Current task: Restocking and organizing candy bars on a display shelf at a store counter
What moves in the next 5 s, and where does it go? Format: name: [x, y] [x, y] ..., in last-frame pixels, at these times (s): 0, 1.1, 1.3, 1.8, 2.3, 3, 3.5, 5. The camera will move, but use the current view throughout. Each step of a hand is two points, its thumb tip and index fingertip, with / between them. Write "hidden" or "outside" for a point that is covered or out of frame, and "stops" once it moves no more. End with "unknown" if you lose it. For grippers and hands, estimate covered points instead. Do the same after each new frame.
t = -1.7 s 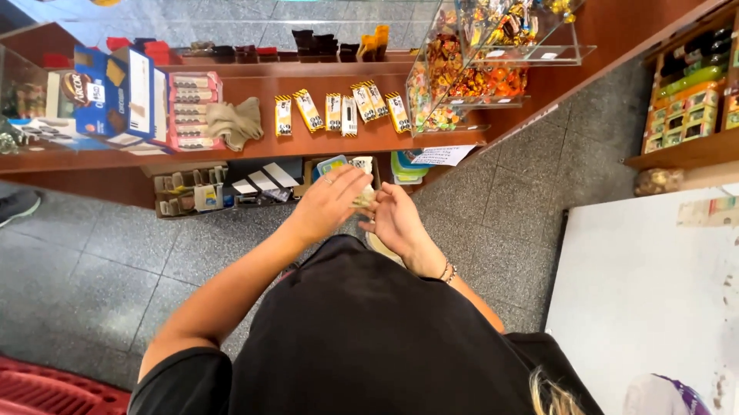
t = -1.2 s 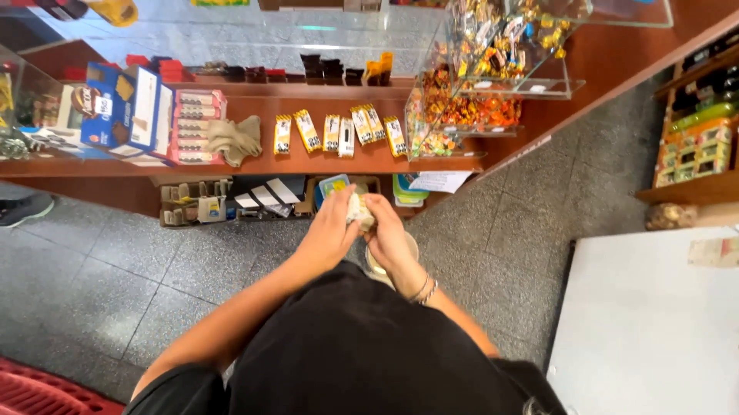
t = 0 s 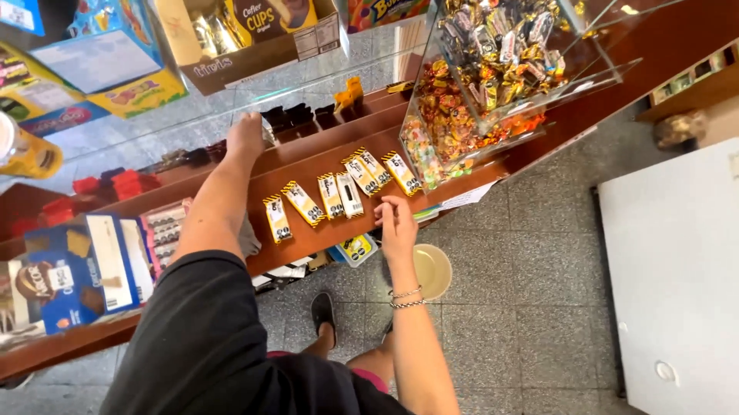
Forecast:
stack of white candy bars: [267, 135] [269, 147] [269, 149] [265, 151] [271, 163] stops
yellow striped candy bar: [277, 219] [277, 219] [277, 219] [277, 219] [277, 219] [247, 260] [267, 254] [313, 338]
yellow striped candy bar: [303, 204] [303, 204] [303, 204] [303, 204] [303, 204] [307, 216] [297, 219] hidden
left hand: [259, 139]/[256, 123] [271, 143]/[265, 131] [268, 154]/[269, 140] [259, 140]/[262, 134] [303, 234]/[270, 233] [248, 265]/[236, 263] [231, 271]/[238, 247] [317, 404]/[290, 367]
right hand: [388, 204]/[383, 199] [396, 214]/[385, 209] [395, 215]/[386, 209] [397, 217]/[387, 212] [396, 220]/[386, 217] [302, 243]/[309, 228] [274, 262]/[277, 232] outside/[300, 382]

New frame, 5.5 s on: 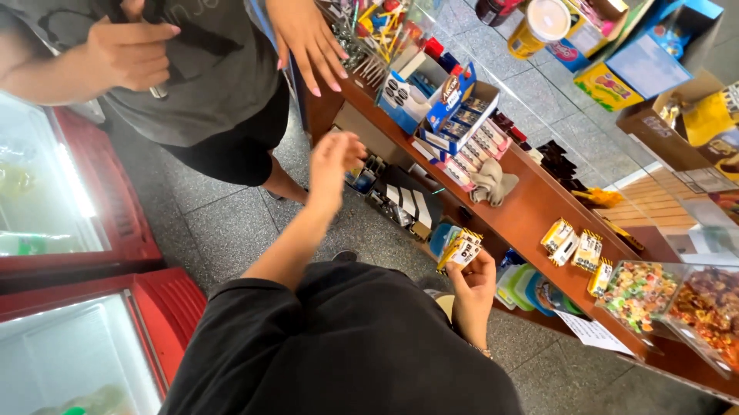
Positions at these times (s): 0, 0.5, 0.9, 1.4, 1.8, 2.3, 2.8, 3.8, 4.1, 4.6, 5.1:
yellow striped candy bar: [461, 251] [455, 243] [459, 250] [472, 266] [500, 292] [558, 346] [577, 335] [579, 333] [587, 341] [590, 324] hidden
yellow striped candy bar: [557, 235] [557, 235] [557, 235] [557, 235] [557, 235] [557, 235] [557, 235] [557, 235] [550, 229] [609, 306] [591, 313]
left hand: [343, 137]/[354, 139] [318, 95]/[326, 107] [352, 134]/[358, 139] [470, 286]/[475, 259] [507, 311]/[507, 286] [570, 365]/[570, 339] [605, 352]/[588, 350] [538, 252]/[572, 222] [534, 243]/[571, 219] [580, 319]/[634, 299] [585, 334]/[623, 313]
right hand: [445, 265]/[471, 247] [441, 256]/[466, 242] [447, 263]/[468, 251] [466, 280]/[476, 264] [492, 310]/[501, 289] [547, 355]/[550, 325] [563, 339]/[562, 312] [586, 335]/[580, 319] [595, 344]/[589, 327] [600, 328]/[596, 311] [590, 320]/[580, 298]

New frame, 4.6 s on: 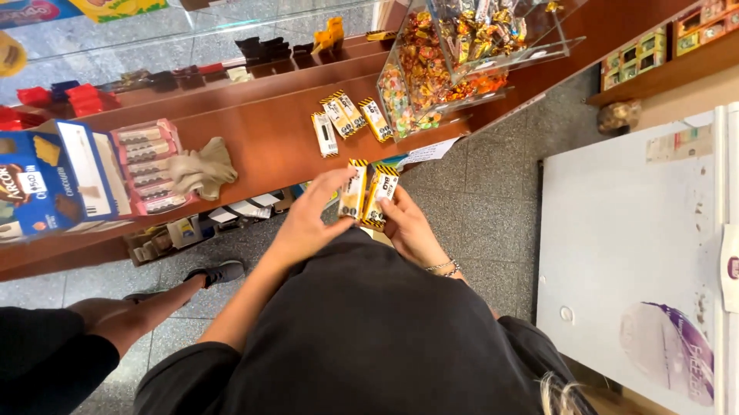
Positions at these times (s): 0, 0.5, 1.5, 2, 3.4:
yellow striped candy bar: [380, 196] hidden hidden hidden [369, 230]
yellow striped candy bar: [352, 191] [359, 202] [390, 213] [380, 208] [352, 221]
yellow striped candy bar: [324, 134] [324, 134] [310, 140] [329, 172] [343, 217]
left hand: [353, 220]/[355, 168] [363, 232]/[362, 188] [313, 143]/[303, 128] [322, 171]/[334, 165] [370, 240]/[370, 198]
right hand: [381, 199]/[376, 179] [369, 201]/[358, 182] [385, 220]/[387, 203] [376, 217]/[375, 195] [377, 254]/[390, 177]

